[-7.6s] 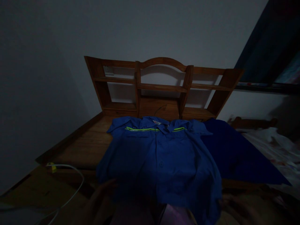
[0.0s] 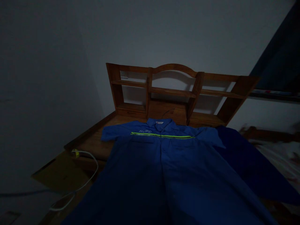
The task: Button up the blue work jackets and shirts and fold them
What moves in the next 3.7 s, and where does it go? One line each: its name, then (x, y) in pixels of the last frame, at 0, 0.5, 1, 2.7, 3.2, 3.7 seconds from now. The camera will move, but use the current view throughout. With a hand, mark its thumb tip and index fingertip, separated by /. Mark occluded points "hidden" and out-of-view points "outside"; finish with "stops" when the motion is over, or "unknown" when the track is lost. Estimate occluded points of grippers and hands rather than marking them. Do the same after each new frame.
blue short-sleeved work shirt with neon stripe: hidden hidden (170, 143) (162, 143) (160, 147) (158, 145)

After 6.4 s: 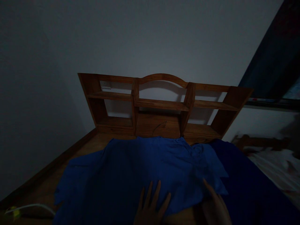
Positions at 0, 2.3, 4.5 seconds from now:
blue short-sleeved work shirt with neon stripe: (143, 176) (117, 182) (114, 182)
left hand: (165, 213)/(170, 195) (81, 209)/(81, 193) unknown
right hand: (205, 183)/(199, 175) (117, 147)/(117, 142) (136, 175)/(136, 174)

